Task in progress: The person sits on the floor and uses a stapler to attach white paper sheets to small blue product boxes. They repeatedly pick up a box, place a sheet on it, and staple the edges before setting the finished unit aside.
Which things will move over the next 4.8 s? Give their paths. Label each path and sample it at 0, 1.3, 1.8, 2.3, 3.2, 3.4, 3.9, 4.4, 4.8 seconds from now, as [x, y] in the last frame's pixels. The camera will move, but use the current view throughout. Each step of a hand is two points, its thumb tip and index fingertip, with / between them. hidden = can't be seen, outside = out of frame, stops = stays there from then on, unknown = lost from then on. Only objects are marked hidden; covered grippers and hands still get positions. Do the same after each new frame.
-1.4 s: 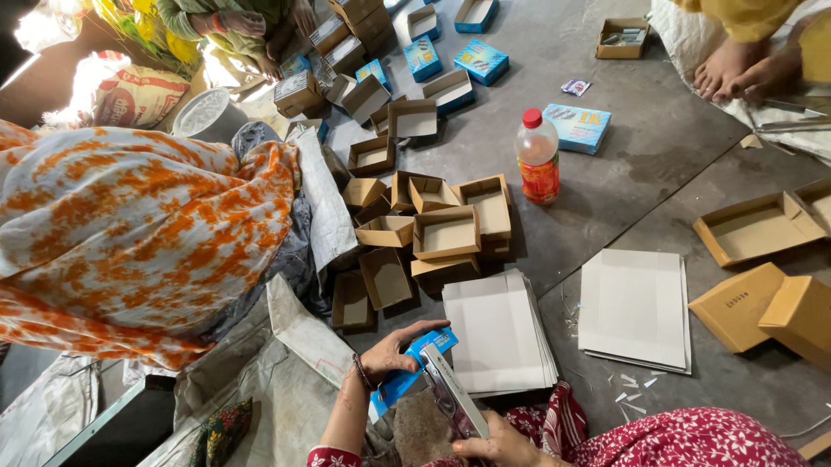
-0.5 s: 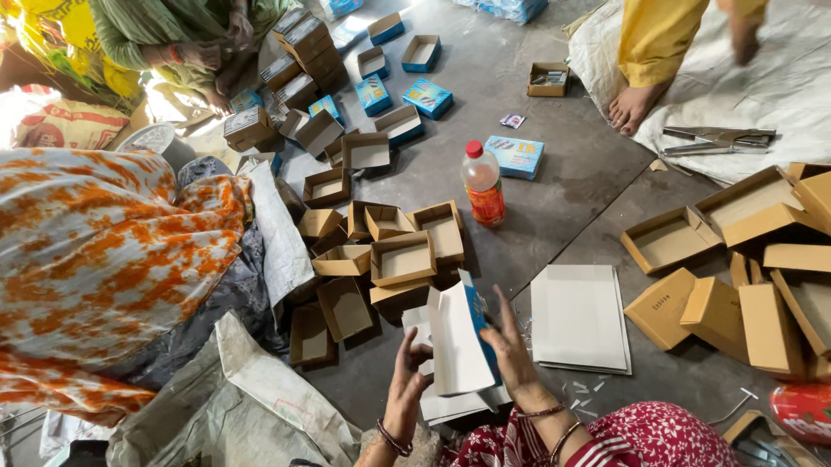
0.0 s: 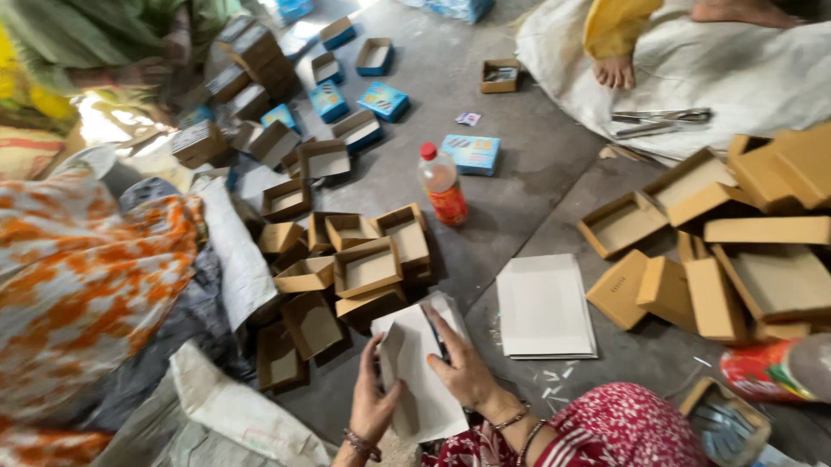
metal plier stapler: [439, 324] [439, 324] [439, 324] [439, 324] [396, 377] [398, 377] [402, 384] [402, 390] [388, 406]
blue printed card box with white inside: [418, 376] [429, 400] [437, 406] [418, 402] [339, 384] [346, 385] [354, 393] [355, 397] [347, 404]
left hand: [397, 384]/[377, 337] [383, 355]/[374, 341] [379, 360]/[392, 349] [372, 358]/[409, 349] [325, 385]/[339, 345] [337, 389]/[348, 352] [360, 401]/[360, 361] [363, 405]/[368, 352] [344, 400]/[370, 355]
right hand: [424, 358]/[424, 300] [425, 360]/[436, 337] [414, 364]/[425, 353] [439, 334]/[441, 328] [437, 410]/[420, 424] [434, 418]/[420, 424] [428, 425]/[409, 428] [402, 433]/[405, 429] [426, 466]/[395, 445]

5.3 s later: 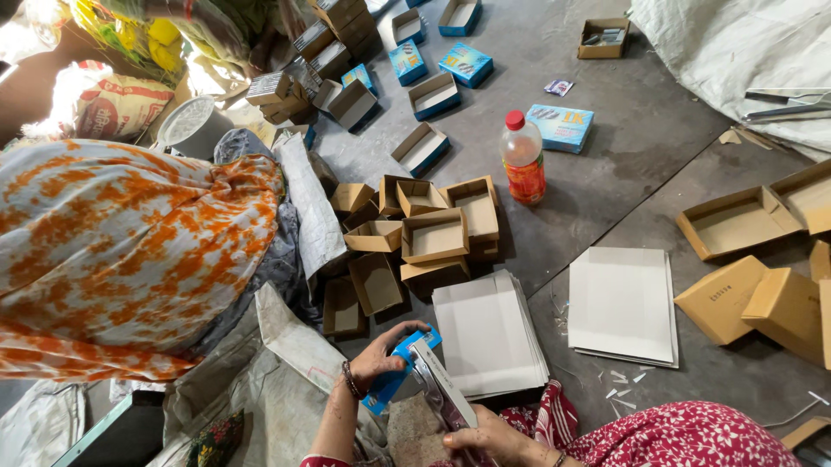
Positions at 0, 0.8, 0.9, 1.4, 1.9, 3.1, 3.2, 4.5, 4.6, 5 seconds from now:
metal plier stapler: [443, 388] [501, 319] [503, 317] [498, 311] [498, 311] [498, 311] [496, 325] [455, 369] [454, 370] [450, 363]
blue printed card box with white inside: [400, 368] [420, 345] stops
blue printed card box with white inside: [487, 335] [475, 324] [475, 328] [451, 337] [484, 381] [489, 393] [476, 391] [396, 355] [398, 357] [404, 361]
left hand: [401, 365]/[423, 329] [489, 356]/[466, 309] [480, 343]/[451, 299] [417, 321]/[417, 317] [420, 321]/[433, 319] [429, 333]/[468, 335] [415, 330]/[453, 327] [394, 364]/[405, 323] [397, 366]/[405, 324] [403, 371]/[410, 324]
right hand: [447, 438]/[442, 428] [497, 353]/[523, 331] [499, 351]/[525, 330] [498, 321]/[507, 307] [502, 328]/[496, 314] [487, 323]/[486, 315] [488, 330]/[499, 312] [471, 395]/[457, 403] [467, 396]/[454, 393] [457, 406]/[454, 384]

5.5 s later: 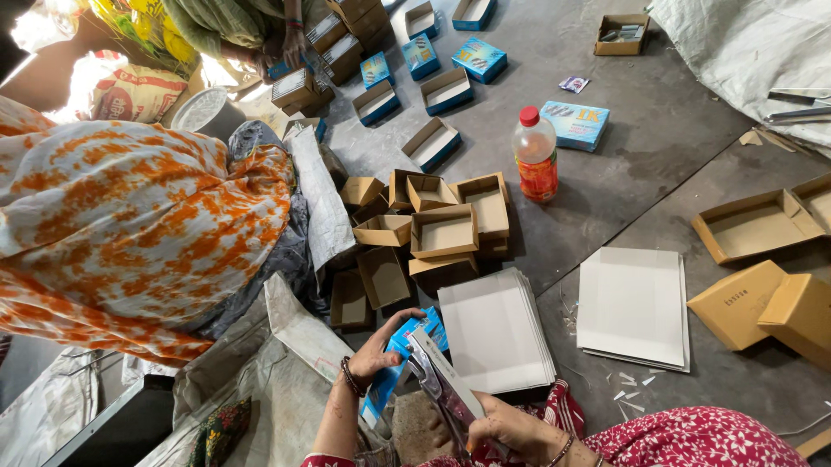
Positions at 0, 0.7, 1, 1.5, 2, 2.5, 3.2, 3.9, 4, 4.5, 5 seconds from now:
metal plier stapler: [445, 381] [444, 387] [445, 388] [447, 387] [441, 386] [486, 340] [496, 323] [496, 323] [496, 323] [496, 323] [494, 341]
blue printed card box with white inside: [392, 368] [388, 372] [386, 372] [388, 372] [387, 371] [395, 301] [483, 382] [471, 385] [478, 394] [475, 399] [434, 369]
left hand: [398, 362]/[421, 315] [394, 357]/[419, 325] [395, 354]/[415, 326] [396, 358]/[415, 330] [395, 361]/[417, 334] [372, 324]/[339, 271] [456, 356]/[452, 321] [442, 333]/[456, 330] [446, 334]/[461, 338] [439, 338]/[468, 336] [393, 323]/[431, 315]
right hand: [472, 442]/[439, 411] [469, 444]/[439, 413] [472, 443]/[441, 411] [471, 442]/[442, 408] [449, 438]/[442, 407] [501, 380]/[509, 327] [501, 335]/[498, 302] [498, 342]/[482, 346] [492, 335]/[482, 344] [477, 349]/[479, 339] [506, 378]/[514, 319]

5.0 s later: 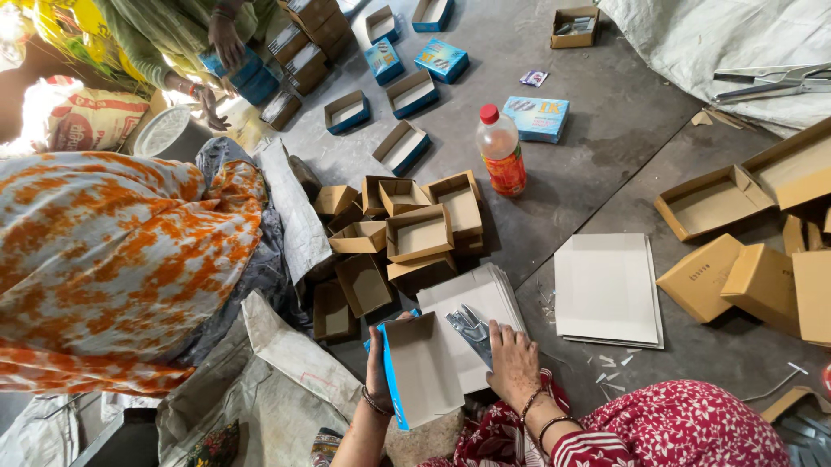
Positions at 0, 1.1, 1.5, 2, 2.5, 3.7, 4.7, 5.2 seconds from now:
metal plier stapler: [475, 337] [444, 373] [443, 369] [432, 385] [429, 386] [494, 314] [481, 307] [481, 307]
blue printed card box with white inside: [418, 370] [384, 366] [388, 370] [379, 373] [378, 370] [378, 336] stops
blue printed card box with white inside: [467, 322] [467, 322] [467, 322] [467, 322] [467, 322] [455, 311] [476, 366] [501, 343]
left hand: [373, 327]/[411, 316] [383, 365]/[398, 335] [392, 371]/[403, 339] [388, 365]/[404, 331] [390, 362]/[406, 330] [409, 316]/[404, 303] [409, 341]/[414, 324] [439, 329]/[439, 303]
right hand: [490, 373]/[494, 315] [455, 401]/[442, 390] [453, 415]/[439, 400] [454, 440]/[429, 408] [434, 436]/[434, 421] [489, 354]/[518, 321] [491, 330]/[482, 310] [456, 339]/[463, 324]

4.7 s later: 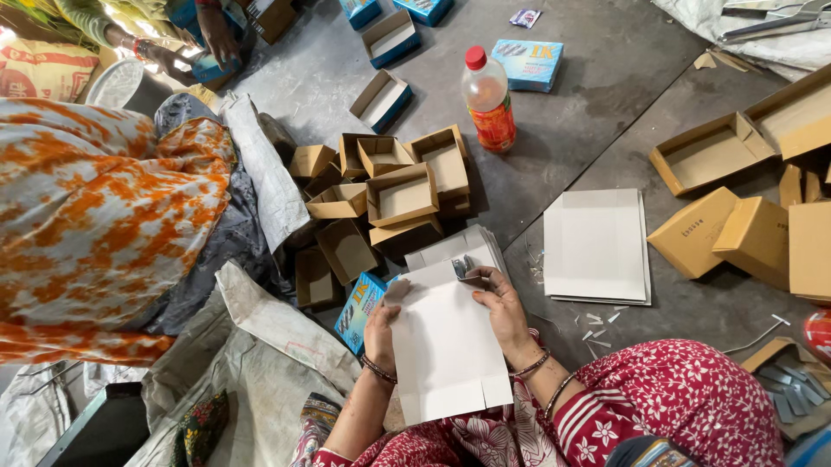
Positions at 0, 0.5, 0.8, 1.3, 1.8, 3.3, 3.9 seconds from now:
metal plier stapler: [467, 272] [467, 272] [467, 272] [465, 285] [430, 330] [416, 352] [444, 300]
blue printed card box with white inside: [448, 344] [455, 351] [458, 368] [401, 336] [353, 321] [355, 346] [396, 332]
left hand: [393, 307]/[398, 289] [421, 296]/[421, 268] [415, 305]/[448, 291] [359, 306]/[389, 284] [345, 329]/[359, 285] [363, 336]/[389, 293] [348, 290]/[378, 277]
right hand: [476, 293]/[467, 273] [439, 305]/[446, 290] [441, 302]/[446, 297] [464, 327]/[486, 272] [454, 354]/[428, 368] [442, 399]/[422, 369] [458, 347]/[451, 299]

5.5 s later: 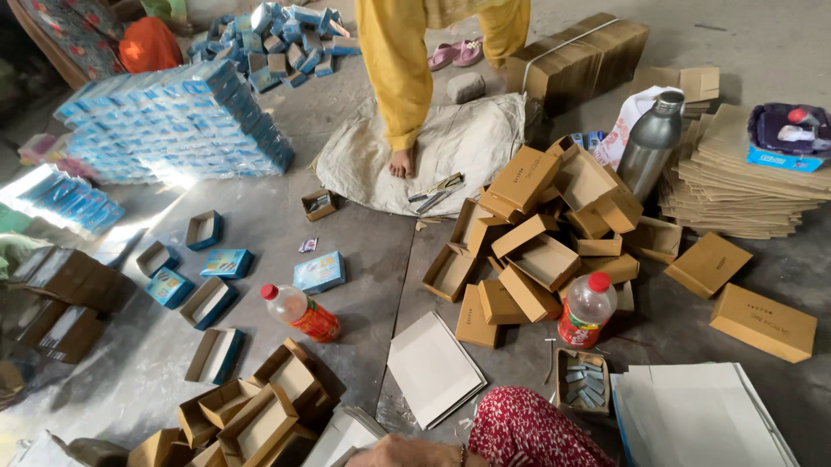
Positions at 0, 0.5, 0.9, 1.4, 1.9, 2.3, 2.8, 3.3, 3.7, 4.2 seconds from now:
metal plier stapler: hidden [386, 432] [452, 446] outside outside outside [428, 465] [429, 451] [418, 447] [413, 456]
left hand: [367, 411]/[376, 405] [386, 443]/[390, 437] outside/[420, 441] outside/[420, 464] [419, 461]/[442, 461] [425, 461]/outside [424, 450]/[442, 455] [424, 441]/[445, 444] [415, 436]/[432, 444] [414, 440]/[435, 446]
right hand: outside [402, 438]/[389, 427] [498, 372]/[465, 359] outside/[451, 428] [565, 382]/[560, 369] [554, 377]/[549, 372] [551, 375]/[548, 370] [552, 374]/[548, 369] [551, 370]/[548, 366] [549, 366]/[547, 367]

